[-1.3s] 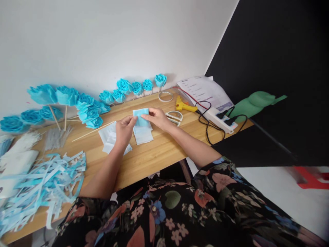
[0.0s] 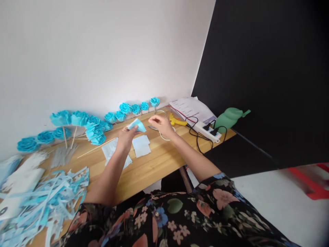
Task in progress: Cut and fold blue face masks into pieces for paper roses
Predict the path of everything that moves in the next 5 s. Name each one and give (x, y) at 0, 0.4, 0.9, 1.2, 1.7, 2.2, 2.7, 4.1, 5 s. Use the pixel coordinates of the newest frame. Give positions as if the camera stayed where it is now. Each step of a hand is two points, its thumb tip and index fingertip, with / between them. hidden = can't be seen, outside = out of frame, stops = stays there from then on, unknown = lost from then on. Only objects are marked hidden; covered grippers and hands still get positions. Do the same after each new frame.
white-handled scissors: (163, 134) (161, 132) (155, 126) (147, 126) (147, 132) (147, 132) (146, 131) (147, 134) (154, 150)
bright blue folded mask pieces: (137, 126) (132, 120) (128, 122) (125, 122) (125, 122) (129, 123) (131, 123) (130, 123) (136, 124)
left hand: (140, 125)/(136, 125) (133, 119)/(130, 117) (129, 122)/(128, 118) (126, 122)/(125, 118) (127, 122)/(125, 119) (132, 123)/(129, 122) (134, 123)/(132, 124) (133, 123)/(130, 123) (140, 121)/(138, 122)
right hand: (150, 121)/(149, 123) (164, 135)/(162, 133) (154, 130)/(152, 122) (148, 121)/(141, 127) (146, 129)/(140, 135) (146, 130)/(140, 134) (146, 127)/(139, 132) (141, 129)/(138, 131) (152, 143)/(149, 144)

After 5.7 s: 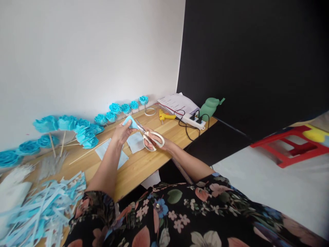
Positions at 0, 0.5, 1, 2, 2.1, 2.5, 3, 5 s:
white-handled scissors: (150, 138) (151, 136) (150, 136) (152, 135) (152, 135) (152, 136) (153, 131) (163, 136)
bright blue folded mask pieces: (131, 123) (134, 124) (134, 124) (139, 128) (139, 128) (137, 128) (131, 125) (120, 141)
left hand: (134, 120)/(132, 122) (137, 123)/(136, 123) (137, 124)/(136, 124) (145, 127)/(142, 129) (144, 127)/(142, 128) (143, 128)/(141, 128) (134, 124)/(130, 124) (119, 140)/(119, 140)
right hand: (147, 134)/(141, 137) (148, 131)/(141, 132) (148, 131)/(140, 125) (152, 130)/(141, 129) (152, 129)/(141, 129) (152, 132)/(143, 130) (151, 136)/(151, 129) (152, 145)/(152, 145)

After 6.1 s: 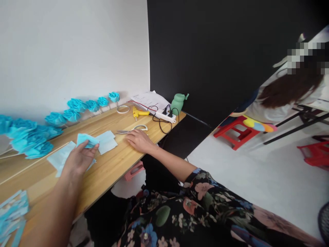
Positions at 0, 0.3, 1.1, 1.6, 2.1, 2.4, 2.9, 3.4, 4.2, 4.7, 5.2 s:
bright blue folded mask pieces: (87, 141) (85, 139) (78, 142) (71, 143) (81, 141) (89, 140) (88, 140) (84, 138) (89, 136) (97, 124) (100, 120)
single pale mask piece: hidden hidden hidden hidden hidden hidden hidden hidden hidden (68, 133) (71, 140)
left hand: (89, 142)/(86, 142) (86, 139)/(84, 139) (77, 142)/(75, 141) (72, 140)/(68, 141) (78, 141)/(76, 140) (84, 137)/(84, 138) (87, 137)/(87, 142) (86, 137)/(84, 141) (90, 132)/(90, 136) (81, 131)/(84, 140) (78, 134)/(72, 133)
right hand: (127, 140)/(125, 139) (129, 138)/(126, 135) (129, 141)/(124, 139) (127, 142)/(123, 142) (125, 140)/(120, 140) (100, 139)/(97, 126) (93, 137)/(99, 141) (127, 134)/(122, 128) (89, 136)/(91, 136) (97, 124)/(101, 126) (100, 122)/(102, 122)

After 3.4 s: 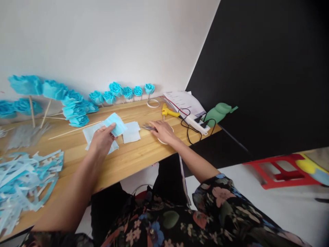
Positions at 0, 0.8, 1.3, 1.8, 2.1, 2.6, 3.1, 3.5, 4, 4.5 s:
white-handled scissors: (158, 132) (163, 125) stops
bright blue folded mask pieces: (115, 124) (119, 123) (129, 113) (132, 110) (127, 113) (120, 121) (122, 126) (104, 116) (99, 115) (111, 116)
single pale mask piece: hidden hidden (110, 120) (111, 129) (111, 129) (111, 129) (111, 129) (111, 129) (107, 134) (102, 123)
left hand: (118, 124)/(115, 127) (122, 120)/(120, 123) (115, 116)/(114, 125) (111, 118)/(107, 115) (115, 116)/(123, 126) (118, 120)/(120, 124) (123, 122)/(121, 125) (100, 115)/(97, 117) (95, 115)/(91, 116) (106, 116)/(105, 117)
right hand: (151, 131)/(149, 123) (120, 123)/(121, 123) (129, 114)/(131, 116) (132, 112)/(133, 112) (130, 116)/(129, 116) (133, 115)/(122, 110) (125, 120)/(126, 124) (127, 119)/(124, 121) (111, 127)/(112, 126) (118, 117)/(119, 115)

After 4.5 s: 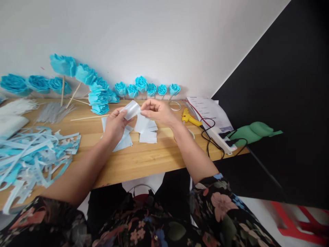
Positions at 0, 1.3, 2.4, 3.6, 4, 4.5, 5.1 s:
bright blue folded mask pieces: (132, 110) (140, 116) (140, 121) (146, 118) (145, 119) (143, 118) (148, 128)
single pale mask piece: (142, 124) (146, 116) (143, 122) (146, 114) (144, 115) (149, 123) hidden
left hand: (127, 109)/(126, 109) (138, 115)/(138, 111) (139, 118)/(137, 105) (141, 119)/(137, 125) (141, 119)/(136, 125) (140, 117)/(137, 120) (142, 124)/(145, 121)
right hand: (140, 113)/(141, 111) (145, 109)/(144, 99) (141, 115)/(140, 117) (146, 109)/(145, 112) (146, 110)/(144, 112) (145, 112)/(144, 114) (150, 131)/(149, 133)

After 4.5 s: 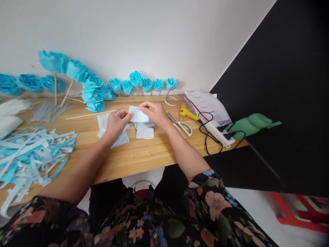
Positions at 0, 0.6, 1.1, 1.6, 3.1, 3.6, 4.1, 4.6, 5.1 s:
bright blue folded mask pieces: (139, 114) (145, 125) (144, 126) (149, 122) (145, 116) (144, 118) (141, 119) stops
small stack of pale mask squares: (145, 131) (145, 131) (145, 131) (145, 131) (143, 123) (143, 125) (143, 128) (145, 126) (146, 126)
left hand: (135, 113)/(133, 117) (138, 121)/(142, 117) (137, 121)/(143, 117) (130, 115)/(132, 111) (139, 121)/(137, 111) (145, 125)/(140, 109) (142, 123)/(140, 117) (141, 122)/(136, 126) (142, 124)/(138, 125)
right hand: (141, 108)/(140, 110) (147, 127)/(146, 129) (147, 131)/(147, 132) (149, 118)/(151, 118) (145, 121)/(143, 107) (145, 123)/(142, 106) (146, 124)/(139, 109) (150, 115)/(149, 117) (146, 121)/(146, 119)

